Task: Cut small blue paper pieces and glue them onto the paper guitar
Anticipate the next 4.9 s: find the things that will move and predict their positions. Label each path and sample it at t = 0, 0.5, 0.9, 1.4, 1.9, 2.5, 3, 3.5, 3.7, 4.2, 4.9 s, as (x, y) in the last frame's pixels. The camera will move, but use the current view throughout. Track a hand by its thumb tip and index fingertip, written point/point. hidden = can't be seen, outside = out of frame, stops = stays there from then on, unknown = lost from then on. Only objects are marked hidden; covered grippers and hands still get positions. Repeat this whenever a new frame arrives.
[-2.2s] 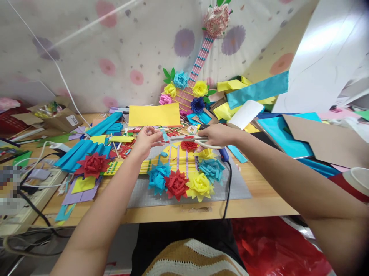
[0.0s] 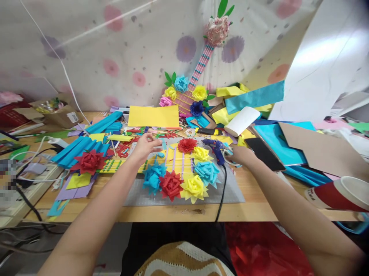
dark blue hot glue gun: (215, 146) (215, 146) (220, 141) (201, 119) (186, 126) (182, 129) (192, 128) (186, 139) stops
small light blue paper strip: (164, 143) (174, 150) (175, 149) (179, 144) (178, 143) (176, 145) (170, 143) (169, 145) (169, 145) (168, 144) (166, 141)
left hand: (165, 140)/(153, 138) (175, 147)/(164, 140) (175, 146)/(166, 139) (179, 141)/(168, 138) (176, 142)/(168, 140) (174, 142)/(163, 138) (167, 141)/(156, 138) (165, 143)/(158, 138) (165, 143)/(159, 138) (165, 143)/(158, 138) (163, 141)/(156, 136)
right hand: (227, 156)/(231, 151) (214, 153)/(218, 151) (215, 145)/(218, 146) (189, 131)/(194, 127) (179, 144)/(183, 135) (178, 147)/(181, 139) (184, 136)/(187, 136) (181, 147)/(184, 144) stops

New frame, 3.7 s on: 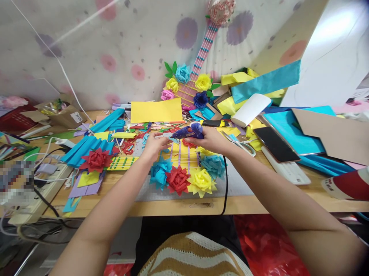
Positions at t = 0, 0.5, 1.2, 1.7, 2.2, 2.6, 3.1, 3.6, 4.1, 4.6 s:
dark blue hot glue gun: (191, 133) (190, 133) (191, 132) (192, 132) (193, 131) (193, 131) (193, 131) (199, 130) (230, 120) (227, 125)
left hand: (169, 138)/(162, 133) (169, 138)/(162, 133) (167, 136)/(160, 132) (165, 135)/(158, 131) (165, 135)/(157, 130) (166, 134)/(157, 130) (166, 133)/(158, 130) (164, 133)/(161, 133) (166, 134)/(159, 130) (180, 139)/(175, 131)
right hand: (186, 140)/(189, 139) (185, 140)/(189, 140) (186, 140)/(190, 139) (188, 140)/(192, 138) (188, 139)/(192, 138) (188, 138)/(191, 137) (188, 139)/(192, 137) (193, 138)/(195, 136) (220, 127)/(222, 129) unknown

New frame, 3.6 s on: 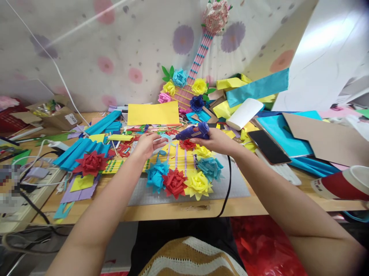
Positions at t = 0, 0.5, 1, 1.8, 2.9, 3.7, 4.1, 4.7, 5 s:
dark blue hot glue gun: (195, 133) (225, 123) (222, 128) (217, 137) stops
small light blue paper strip: (168, 139) (167, 139) (176, 141) (179, 146) (177, 146) (177, 144) stops
left hand: (161, 136)/(158, 135) (163, 137)/(156, 133) (177, 142)/(172, 134) (180, 143)/(174, 132) (179, 141)/(172, 135) (179, 143)/(173, 133) (177, 140)/(172, 135) stops
right hand: (190, 141)/(192, 139) (215, 130)/(218, 132) unknown

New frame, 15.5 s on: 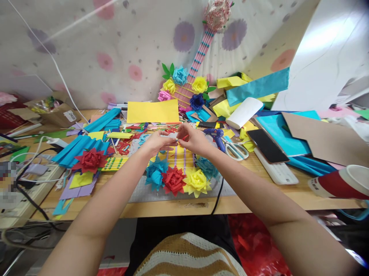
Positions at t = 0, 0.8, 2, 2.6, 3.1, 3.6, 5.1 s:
small light blue paper strip: (175, 137) (174, 136) (175, 137) (176, 140) (177, 138) (175, 140) (168, 131)
left hand: (178, 139)/(168, 134) (177, 138)/(167, 135) (174, 141)/(170, 134) (179, 141)/(173, 137) (178, 139)/(175, 136) (178, 143)/(171, 138) (169, 130)/(171, 135)
right hand: (180, 141)/(178, 134) (182, 141)/(184, 134) (205, 142)/(207, 138) (192, 143)/(193, 140) (179, 142)/(181, 137) (178, 141)/(180, 136) (171, 134)/(170, 127)

